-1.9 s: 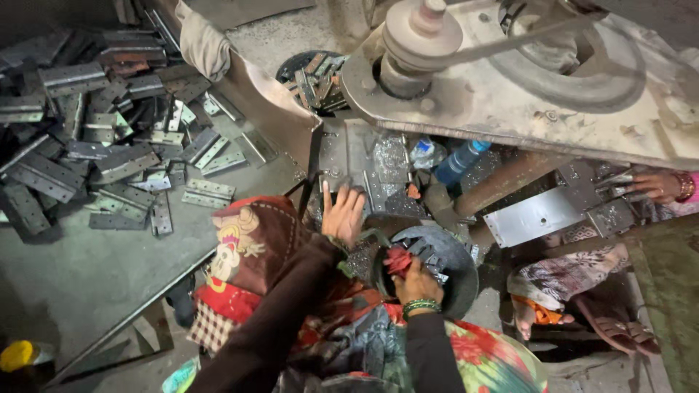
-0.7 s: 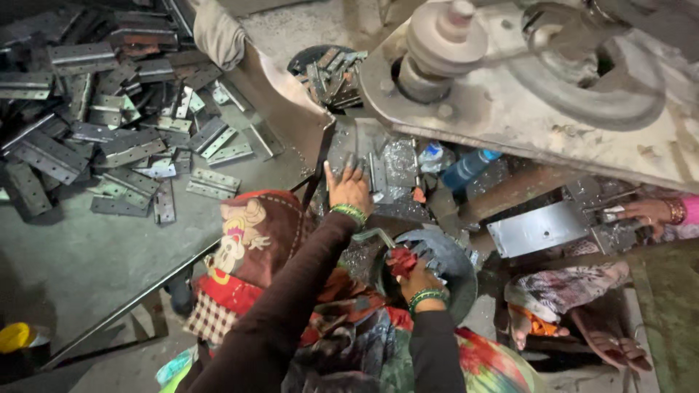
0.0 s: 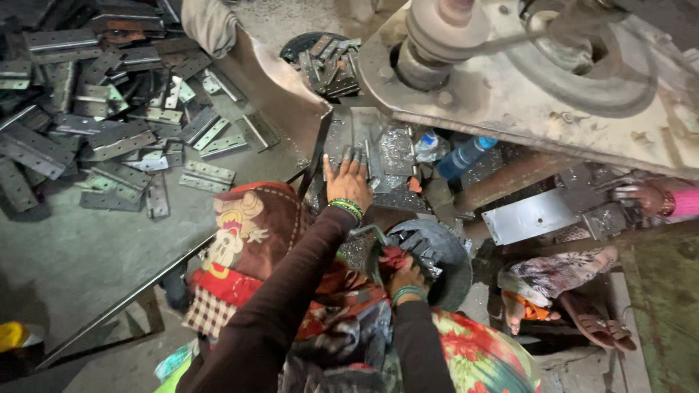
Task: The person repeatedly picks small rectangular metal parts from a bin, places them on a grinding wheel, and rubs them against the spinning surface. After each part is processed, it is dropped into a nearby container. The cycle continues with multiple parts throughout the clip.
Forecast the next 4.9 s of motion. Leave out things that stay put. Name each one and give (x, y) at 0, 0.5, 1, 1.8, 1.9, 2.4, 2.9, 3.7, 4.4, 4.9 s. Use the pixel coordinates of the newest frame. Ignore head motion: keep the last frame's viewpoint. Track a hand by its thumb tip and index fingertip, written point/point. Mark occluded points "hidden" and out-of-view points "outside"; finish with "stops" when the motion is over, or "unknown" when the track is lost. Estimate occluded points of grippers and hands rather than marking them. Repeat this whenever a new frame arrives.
steel hinge: (364, 160) (362, 160) (362, 152) (359, 143) (358, 142) (358, 139) (360, 128) hidden hidden hidden
left hand: (367, 187)/(361, 164) (361, 188)/(360, 169) (362, 174)/(360, 155) (358, 171)/(357, 155) (359, 174)/(358, 159) (359, 173)/(357, 160) (361, 160)/(359, 141) (297, 169)/(303, 152) unknown
right hand: (400, 269)/(415, 252) (390, 271)/(413, 251) (394, 267)/(417, 250) (390, 268)/(418, 247) (384, 272)/(409, 252) (385, 273)/(409, 254) (390, 269)/(411, 250) (391, 272)/(411, 256) (390, 283)/(407, 272) (397, 290)/(415, 278)

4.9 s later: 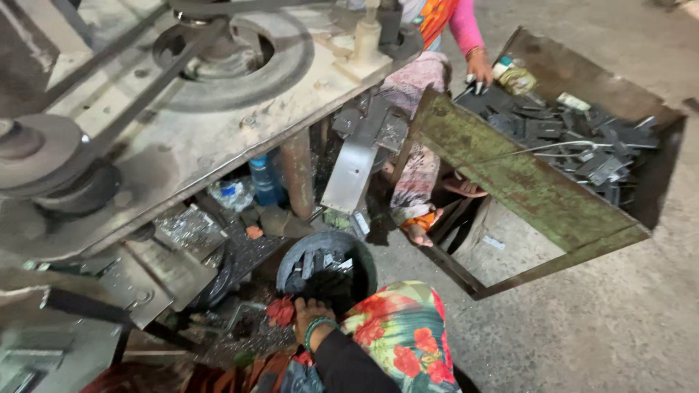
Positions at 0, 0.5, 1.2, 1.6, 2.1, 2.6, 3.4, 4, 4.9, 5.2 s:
crank handle wrapped in red cloth: (281, 311) (279, 312) (272, 299) (270, 294) (272, 300) (274, 304) (273, 298) (275, 298) (277, 304) (272, 287)
steel hinge: hidden (149, 305) (152, 268) (148, 277) (140, 275) (140, 267) (125, 245) (171, 279) (168, 287) (155, 268)
left hand: (105, 363)/(75, 364) (158, 298)/(134, 303) (181, 278)/(152, 271) (171, 296)/(157, 285) (162, 293)/(143, 277) (155, 279)/(146, 265) (147, 258)/(136, 246) (198, 298)/(170, 279) (188, 299)/(160, 279) (182, 283)/(158, 275)
right hand: (296, 327)/(301, 302) (288, 325)/(294, 300) (285, 315)/(291, 286) (280, 317)/(285, 288) (276, 326)/(280, 289) (282, 324)/(283, 286) (280, 313)/(286, 282) (288, 312)/(291, 285) (285, 317)/(291, 290) (286, 312)/(290, 284)

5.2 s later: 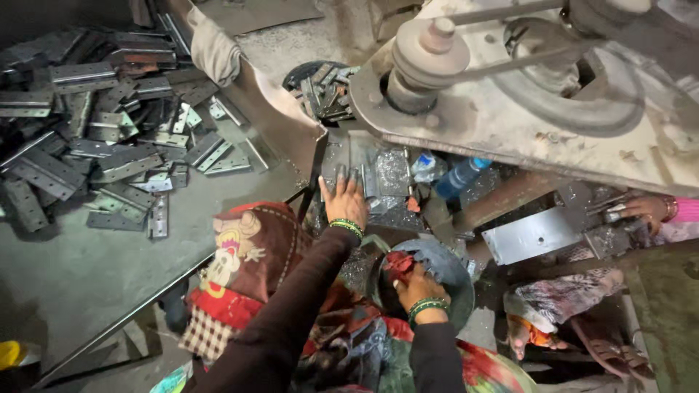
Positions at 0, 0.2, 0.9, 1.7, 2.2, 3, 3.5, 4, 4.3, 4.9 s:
crank handle wrapped in red cloth: (399, 264) (390, 278) (391, 277) (398, 264) (397, 272) (398, 272) (393, 272) (392, 279) (399, 286) (399, 286)
steel hinge: (365, 181) (360, 178) (355, 172) (357, 153) (356, 142) hidden hidden hidden hidden hidden
steel hinge: (228, 163) (228, 163) (228, 163) (228, 163) (228, 163) (224, 151) (226, 167) (344, 222) (371, 268) (363, 274)
left hand: (365, 206)/(357, 186) (358, 198)/(355, 178) (355, 203)/(352, 184) (357, 179)/(357, 163) (363, 184)/(358, 166) (230, 150)/(237, 133) (220, 160)/(223, 150) (351, 228)/(350, 214) (372, 268)/(362, 253) (364, 276)/(364, 256)
right hand: (392, 292)/(412, 275) (384, 296)/(412, 274) (382, 298)/(410, 272) (386, 290)/(410, 276) (395, 290)/(413, 276) (396, 289)/(414, 273) (391, 291)/(410, 274) (383, 285)/(404, 269) (371, 294)/(387, 276) (371, 300)/(367, 289)

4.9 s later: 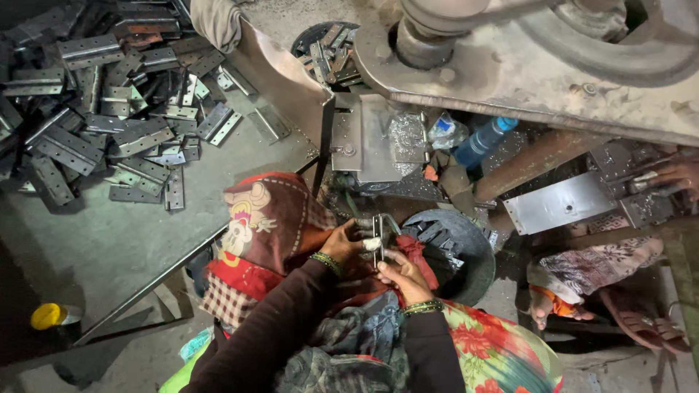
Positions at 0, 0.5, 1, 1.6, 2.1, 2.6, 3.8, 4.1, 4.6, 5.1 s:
crank handle wrapped in red cloth: (411, 251) (407, 238) (404, 226) (405, 243) (405, 243) (413, 235) (403, 245) (409, 237) (406, 242) (405, 247)
steel hinge: (377, 241) (377, 212) (373, 155) (371, 143) (371, 141) (372, 142) (369, 123) (367, 117) (366, 111) (382, 178)
left hand: (375, 242)/(375, 222) (371, 210)/(367, 195) (375, 187)/(366, 154) (376, 165)/(367, 140) (376, 169)/(366, 147) (377, 169)/(369, 147) (366, 141)/(367, 126) (367, 139)/(370, 114) (368, 133)/(366, 117) (374, 194)/(380, 177)
right hand: (384, 266)/(380, 255) (388, 230)/(381, 229) (396, 217)/(408, 213) (415, 258)/(433, 233) (410, 259)/(428, 237) (411, 253)/(430, 238) (405, 258)/(424, 239) (409, 256)/(425, 238) (411, 256)/(425, 238) (408, 267)/(424, 245)

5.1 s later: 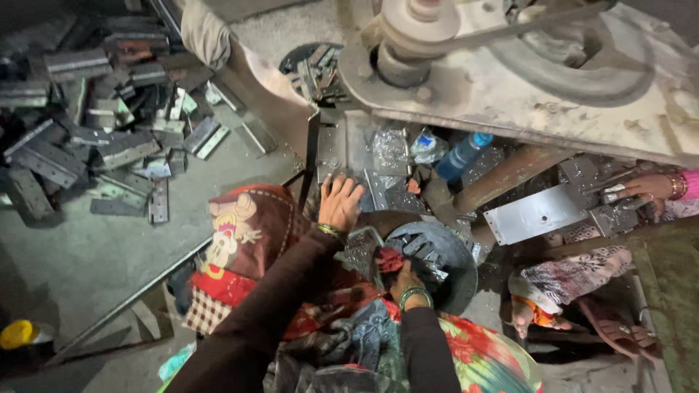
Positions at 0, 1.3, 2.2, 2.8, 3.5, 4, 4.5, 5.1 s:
crank handle wrapped in red cloth: (389, 260) (390, 253) (397, 242) (396, 240) (389, 254) stops
steel hinge: (366, 191) (360, 157) (354, 151) (351, 138) (352, 126) (351, 107) hidden hidden
left hand: (358, 206)/(364, 190) (358, 174)/(354, 165) (353, 174)/(349, 150) (349, 163)/(351, 144) (353, 151)/(352, 137) (357, 160)/(351, 137) (290, 147)/(277, 137) (276, 147)/(275, 136)
right hand: (392, 280)/(407, 257) (400, 270)/(415, 250) (392, 268)/(410, 252) (396, 266)/(414, 243) (385, 269)/(411, 250) stops

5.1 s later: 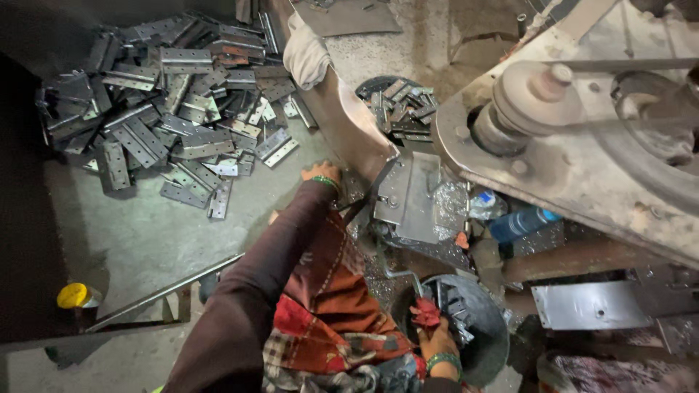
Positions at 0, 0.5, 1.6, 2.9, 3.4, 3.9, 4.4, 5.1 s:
steel hinge: hidden hidden (413, 230) (413, 210) (415, 198) (417, 188) (417, 176) (422, 248)
left hand: (338, 183)/(338, 171) (329, 172)/(324, 166) (407, 260)/(401, 234) (407, 233)/(409, 215) (409, 221)/(410, 211) (408, 208)/(413, 193) (409, 199)/(414, 181) (405, 256)/(423, 243)

